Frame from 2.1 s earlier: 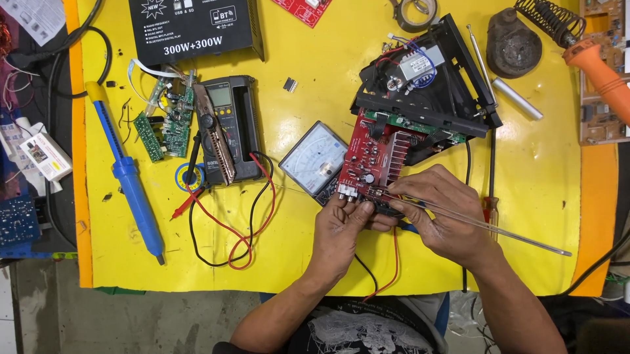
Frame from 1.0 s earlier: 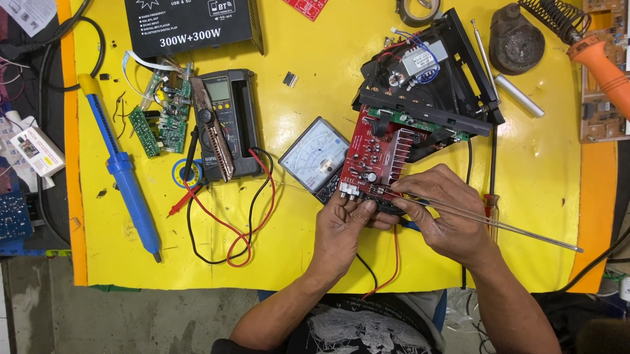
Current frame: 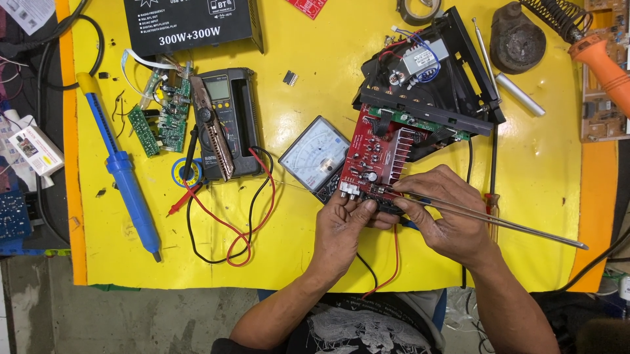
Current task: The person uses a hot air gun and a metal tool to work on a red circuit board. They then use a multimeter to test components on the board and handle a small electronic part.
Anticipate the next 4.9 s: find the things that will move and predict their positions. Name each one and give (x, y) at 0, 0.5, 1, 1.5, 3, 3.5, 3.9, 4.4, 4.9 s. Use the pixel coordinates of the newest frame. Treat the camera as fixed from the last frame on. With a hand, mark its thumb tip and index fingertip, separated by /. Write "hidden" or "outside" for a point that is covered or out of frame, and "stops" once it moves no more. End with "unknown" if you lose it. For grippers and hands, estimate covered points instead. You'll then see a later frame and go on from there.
long metal tweezers: (484, 217) (485, 217) (484, 218) (490, 222) (473, 262) (466, 261) (467, 261) (456, 268) (430, 277)
right hand: (398, 198)/(393, 188) (399, 197)/(394, 186) (398, 196)/(394, 186) (398, 202)/(397, 189) (396, 214)/(396, 202) (394, 214)/(391, 201) (394, 213)/(391, 203) (387, 212)/(387, 202) (382, 223)/(376, 213)

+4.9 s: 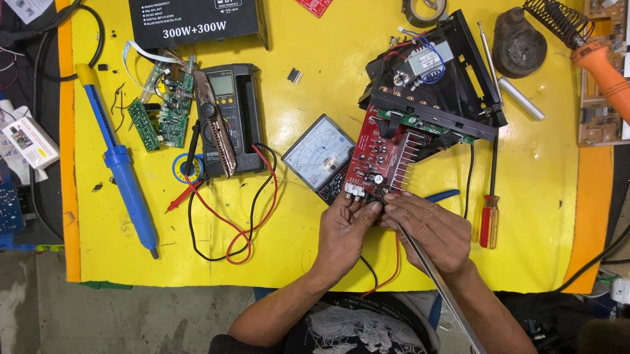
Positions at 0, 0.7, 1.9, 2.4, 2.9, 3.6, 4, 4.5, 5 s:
long metal tweezers: (435, 275) (438, 271) (432, 274) (439, 271) (451, 271) (486, 278) (484, 283) (475, 281) (465, 280)
left hand: (376, 204)/(374, 189) (377, 205)/(376, 189) (374, 205)/(373, 188) (374, 204)/(373, 190) (376, 204)/(374, 190) (387, 214)/(384, 204) (389, 214)/(386, 205) (385, 214)/(382, 203) (382, 214)/(380, 198)
right hand: (387, 221)/(382, 211) (388, 220)/(385, 209) (388, 225)/(380, 212) (390, 221)/(387, 212) (397, 220)/(395, 209) (421, 231)/(421, 219) (419, 231)/(422, 222) (410, 228)/(413, 218) (404, 229)/(407, 220)

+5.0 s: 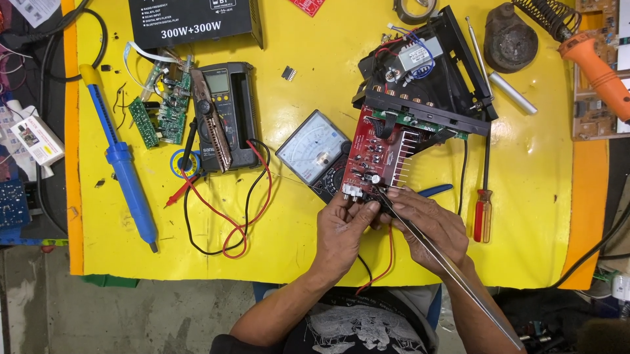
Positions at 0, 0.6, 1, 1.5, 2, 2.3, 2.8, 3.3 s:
long metal tweezers: (449, 267) (444, 270) (441, 273) (446, 270) (440, 272) (443, 269) (460, 246) (378, 215)
right hand: (391, 219)/(393, 210) (389, 221)/(384, 211) (391, 222)/(379, 214) (394, 219)/(385, 212) (391, 222)/(377, 211) (391, 220)/(384, 209) (427, 231)/(413, 226) (396, 220)/(385, 206)

